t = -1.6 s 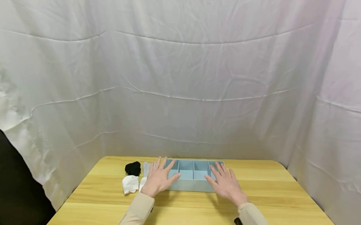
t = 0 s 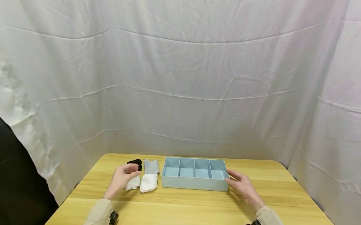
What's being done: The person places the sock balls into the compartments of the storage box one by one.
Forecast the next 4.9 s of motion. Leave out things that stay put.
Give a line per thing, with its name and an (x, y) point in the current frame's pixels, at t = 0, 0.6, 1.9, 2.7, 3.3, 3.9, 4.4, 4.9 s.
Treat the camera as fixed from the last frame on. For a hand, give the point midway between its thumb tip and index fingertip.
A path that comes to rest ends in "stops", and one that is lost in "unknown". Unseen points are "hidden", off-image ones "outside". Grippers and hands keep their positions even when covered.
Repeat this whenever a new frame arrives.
white sock ball: (133, 183) (133, 183) (133, 182) (137, 170) (149, 165) (156, 162) (163, 163) (170, 164)
left hand: (141, 168) (136, 171) (137, 179) (140, 165) (151, 160) (159, 156) (165, 158) (173, 159)

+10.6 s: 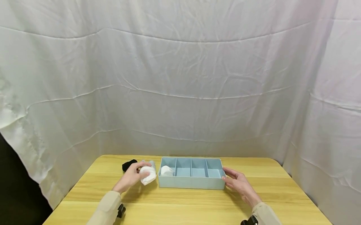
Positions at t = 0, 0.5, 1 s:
white sock ball: (148, 175) (153, 166) (160, 165)
left hand: (151, 170) (156, 161) (162, 160)

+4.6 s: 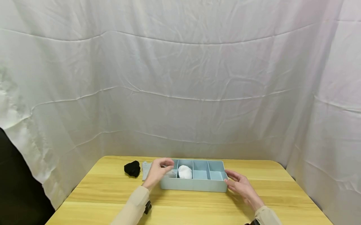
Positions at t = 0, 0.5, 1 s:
left hand: (175, 165) (163, 162) unknown

